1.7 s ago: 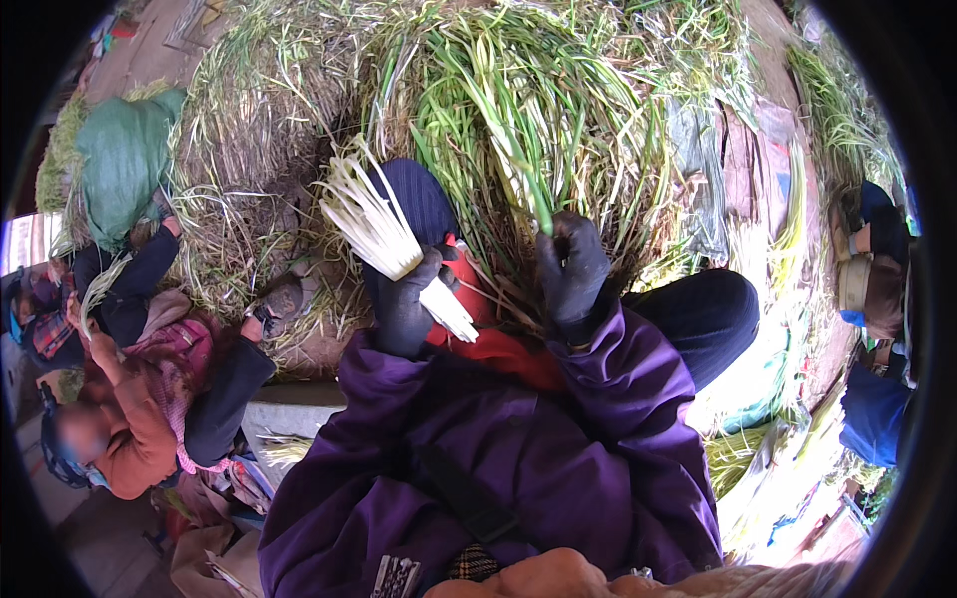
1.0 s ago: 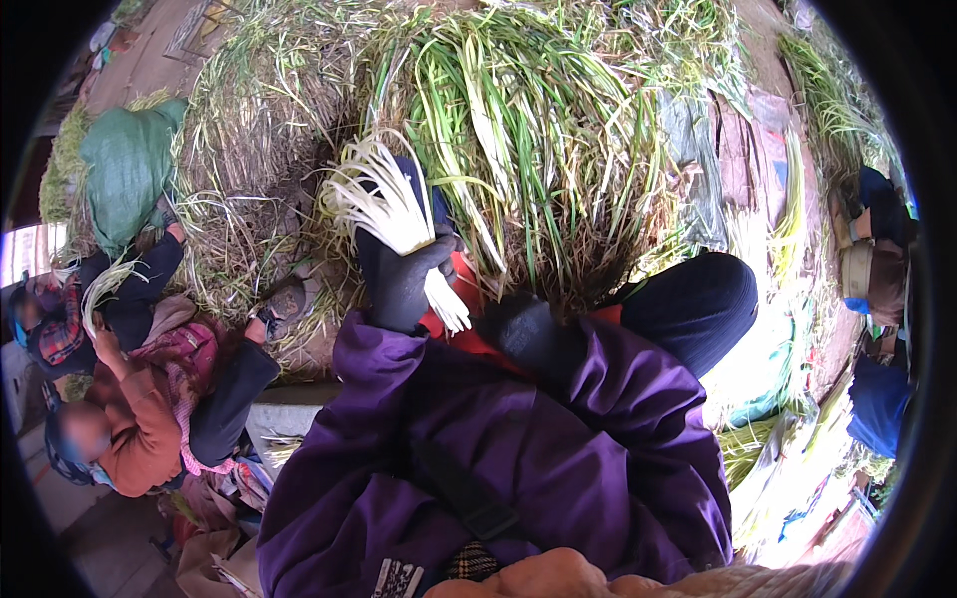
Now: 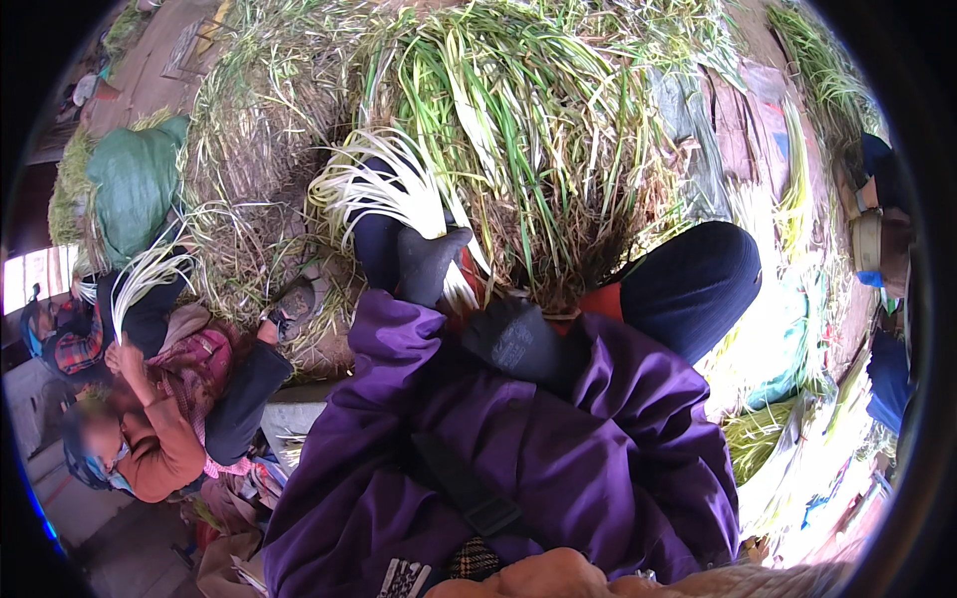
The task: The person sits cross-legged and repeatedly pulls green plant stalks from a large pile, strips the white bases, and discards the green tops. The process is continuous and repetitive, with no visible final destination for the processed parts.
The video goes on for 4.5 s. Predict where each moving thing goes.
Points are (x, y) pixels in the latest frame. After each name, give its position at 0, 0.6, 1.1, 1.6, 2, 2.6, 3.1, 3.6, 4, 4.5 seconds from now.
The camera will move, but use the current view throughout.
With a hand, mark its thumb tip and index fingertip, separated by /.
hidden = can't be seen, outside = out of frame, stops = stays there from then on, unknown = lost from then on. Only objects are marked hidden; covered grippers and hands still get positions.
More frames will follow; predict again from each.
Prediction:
bunch of peeled white stalks: (425, 218) (383, 216) (372, 225) (359, 234) (355, 230) (379, 254) (334, 249) (292, 265) (320, 262) (284, 254)
green stalk with white base: (470, 247) (450, 247) (431, 244) (416, 239) (411, 237) (410, 246) (385, 261) (333, 267) (358, 269) (316, 253)
brownish stalk peelings: hidden hidden hidden hidden hidden hidden hidden (513, 297) (423, 315) (598, 323)
left hand: (467, 233)/(460, 225) (422, 221)/(411, 203) (410, 228)/(406, 220) (397, 234)/(392, 217) (390, 227)/(386, 210) (413, 254)/(405, 236) (363, 246)/(366, 238) (298, 252)/(304, 240) (327, 253)/(335, 235) (298, 245)/(304, 228)
right hand: (474, 343)/(479, 331) (470, 320)/(473, 311) (483, 272)/(486, 257) (503, 248)/(510, 253) (502, 260)/(499, 239) (463, 276)/(467, 265) (538, 294)/(541, 284) (521, 261)/(517, 245) (430, 302)/(407, 298) (660, 322)/(642, 320)

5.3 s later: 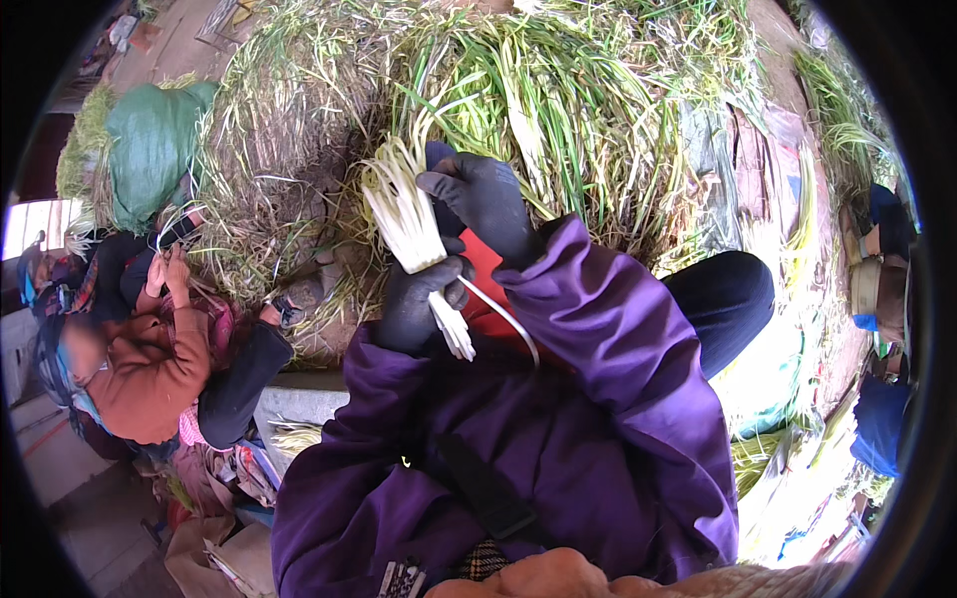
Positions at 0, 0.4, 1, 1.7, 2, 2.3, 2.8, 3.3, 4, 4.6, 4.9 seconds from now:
bunch of peeled white stalks: (417, 245) (403, 250) (412, 248) (267, 269) (320, 251) (432, 217) (468, 199) (466, 201) (469, 206) stops
green stalk with white base: (453, 275) (442, 276) (429, 216) hidden hidden hidden hidden hidden hidden hidden hidden
green stalk with broad pale leaves: hidden hidden (531, 148) (531, 148) (531, 148) (530, 155) (535, 146) (525, 168) (523, 163) (528, 176) (527, 180)
left hand: (450, 265)/(455, 244) (434, 265)/(442, 243) (442, 256)/(448, 226) (287, 266)/(284, 247) (349, 249)/(344, 228) (470, 228)/(470, 213) (508, 212)/(505, 203) (502, 209)/(500, 202) (507, 222)/(502, 212) (502, 225)/(496, 212) (502, 224)/(499, 220)
right hand: (425, 184)/(439, 182) (545, 176)/(539, 181) (518, 314)/(520, 310) (544, 290)/(550, 281) (544, 244)/(548, 234) (535, 227)/(546, 230) (529, 249)/(544, 239) (584, 235)/(588, 227) (527, 201)/(530, 195) (593, 237)/(591, 236) (526, 245)/(522, 246)

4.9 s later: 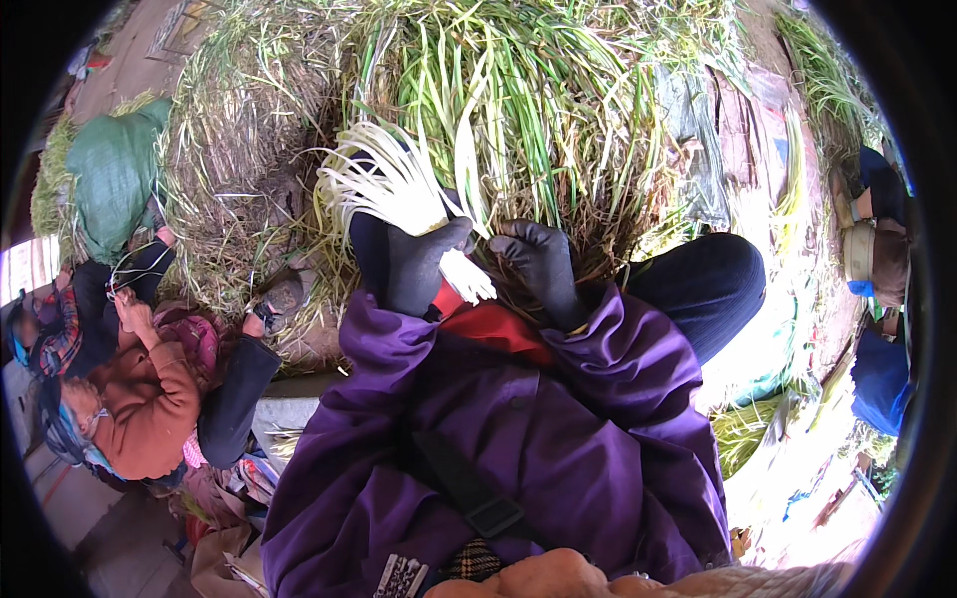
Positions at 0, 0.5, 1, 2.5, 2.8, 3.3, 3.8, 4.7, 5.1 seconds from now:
bunch of peeled white stalks: (420, 214) (414, 211) (376, 204) (398, 225) (370, 225) (189, 221) (281, 239) (385, 253) (392, 236)
green stalk with broad pale leaves: (471, 194) (460, 203) (426, 216) (430, 231) (417, 247) (271, 210) (335, 240) hidden hidden
left hand: (462, 226)/(459, 220) (456, 217)/(449, 204) (422, 209)/(409, 191) (441, 228)/(431, 206) (417, 232)/(409, 207) (203, 201)/(202, 180) (296, 218)/(297, 195) (421, 259)/(418, 237) (430, 245)/(425, 228)
right hand: (493, 240)/(490, 241) (518, 250)/(531, 248) (487, 220)/(486, 215) (472, 224)/(482, 230) (494, 255)/(504, 251) (508, 264)/(511, 253) (490, 272)/(503, 237) (453, 293)/(458, 282) (475, 219)/(472, 197)

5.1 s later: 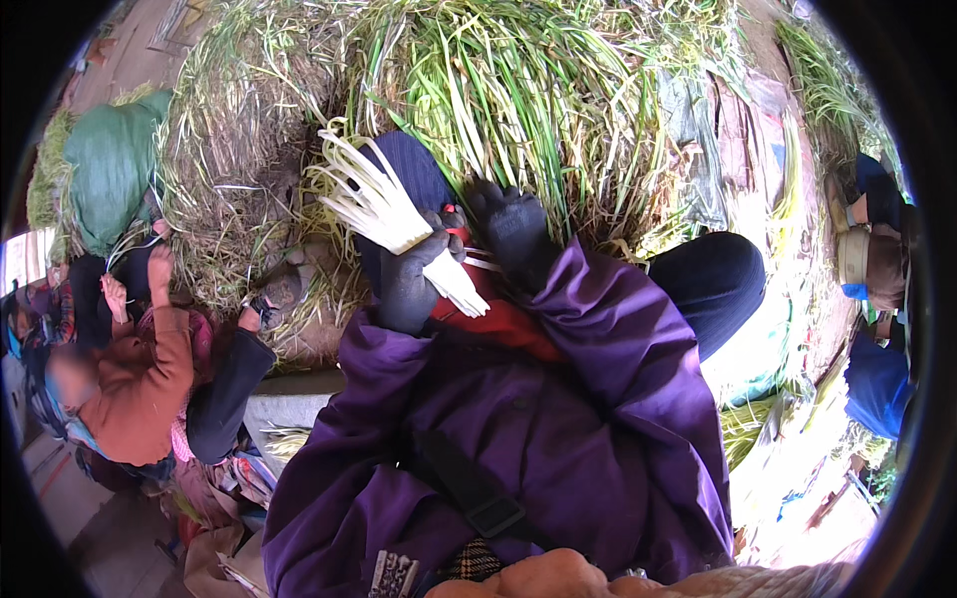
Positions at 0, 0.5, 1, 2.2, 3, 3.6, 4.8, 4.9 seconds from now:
bunch of peeled white stalks: (401, 229) (413, 229) (418, 225) (338, 197) (295, 189) (325, 222) (405, 214) (419, 213)
green stalk with white base: (470, 142) (470, 142) (485, 165) (402, 210) (364, 209) (408, 250) hidden hidden
left hand: (439, 238)/(434, 221) (450, 234)/(447, 222) (464, 230)/(457, 221) (375, 197)/(375, 183) (320, 189)/(324, 169) (360, 221)/(362, 209) (440, 220)/(443, 213) (457, 221)/(457, 208)
right hand: (481, 215)/(479, 193) (528, 257)/(529, 246) (501, 242)/(513, 238) (527, 264)/(539, 254) (485, 287)/(477, 284) (508, 319)/(514, 320) (504, 296)/(506, 283) (493, 294)/(499, 281)

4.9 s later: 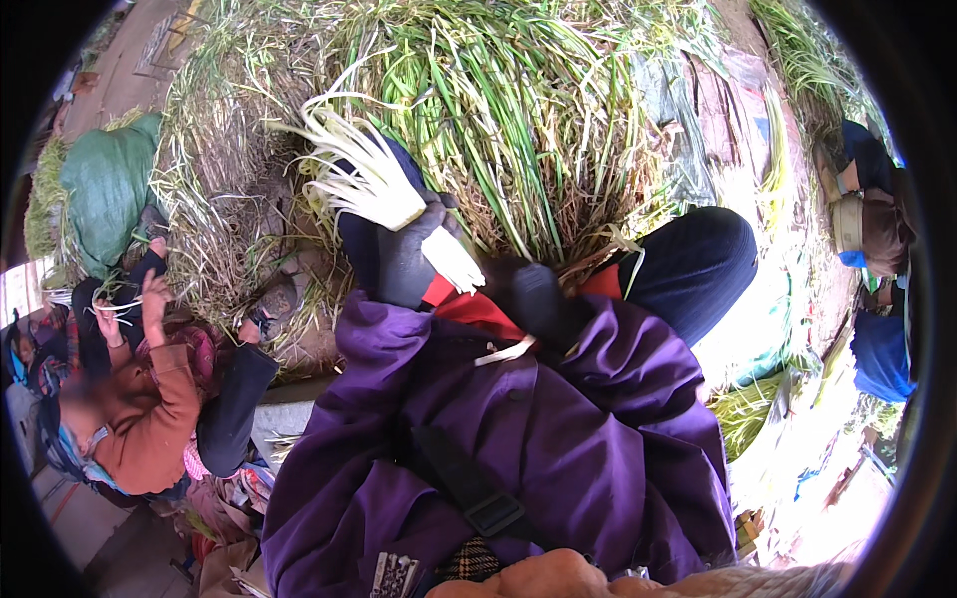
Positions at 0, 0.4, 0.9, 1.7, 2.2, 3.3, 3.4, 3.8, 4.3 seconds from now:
bunch of peeled white stalks: (398, 208) (411, 209) (422, 205) (419, 215) (419, 216) (396, 224) (399, 225) (404, 226) (378, 236)
thin green stalk: hidden (475, 189) (462, 206) (463, 201) (464, 212) (441, 223) (443, 225) (452, 233) (418, 215)
left hand: (435, 212)/(434, 201) (450, 216)/(446, 204) (460, 211)/(458, 204) (462, 225)/(460, 217) (458, 226)/(456, 221) (439, 227)/(432, 211) (443, 228)/(437, 213) (448, 229)/(445, 224) (420, 235)/(416, 222)
right hand: (480, 285)/(485, 271) (493, 261)/(497, 249) (489, 262)/(492, 242) (491, 241)/(493, 229) (493, 240)/(484, 234) (515, 235)/(518, 228) (487, 234)/(488, 235) (556, 246)/(548, 257) (517, 273)/(518, 272)

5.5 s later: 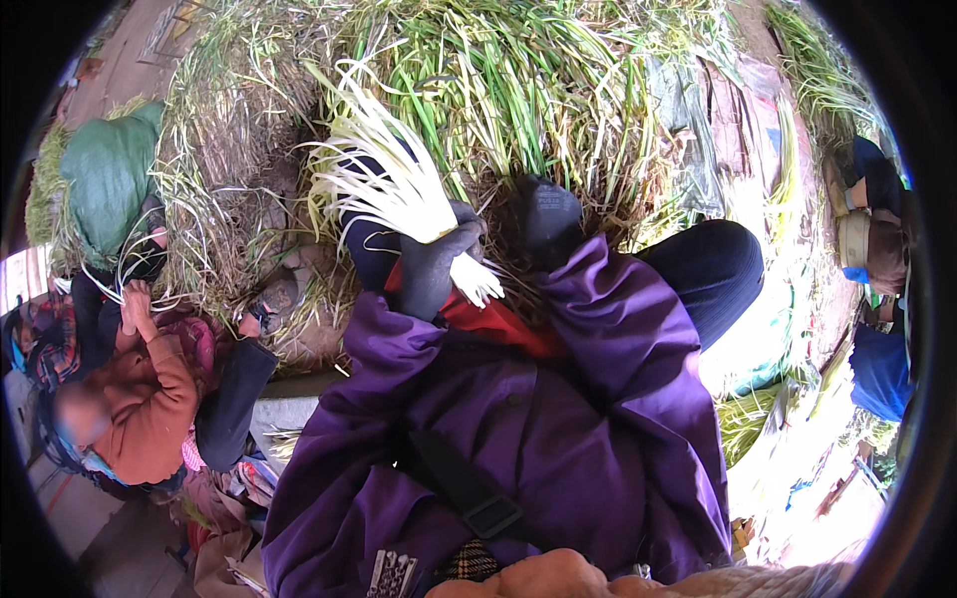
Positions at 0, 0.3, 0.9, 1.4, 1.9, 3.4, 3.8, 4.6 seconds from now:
bunch of peeled white stalks: (429, 218) (431, 205) (436, 209) (377, 224) (381, 223) (351, 233) (364, 240) (365, 243)
thin green stalk: (501, 164) (510, 183) (488, 220) (436, 209) (434, 207) (412, 235) (418, 244) (421, 247)
left hand: (475, 229)/(474, 220) (475, 212)/(474, 205) (477, 221)/(475, 198) (419, 225)/(410, 203) (421, 226)/(415, 200) (391, 232)/(387, 214) (404, 236)/(401, 219) (405, 241)/(402, 222)
right hand: (507, 203)/(513, 194) (522, 227)/(528, 221) (523, 238)/(519, 238) (563, 237)/(566, 235) (502, 241)/(502, 225) (530, 249)/(529, 234) (468, 252)/(465, 235) (473, 256)/(474, 246)

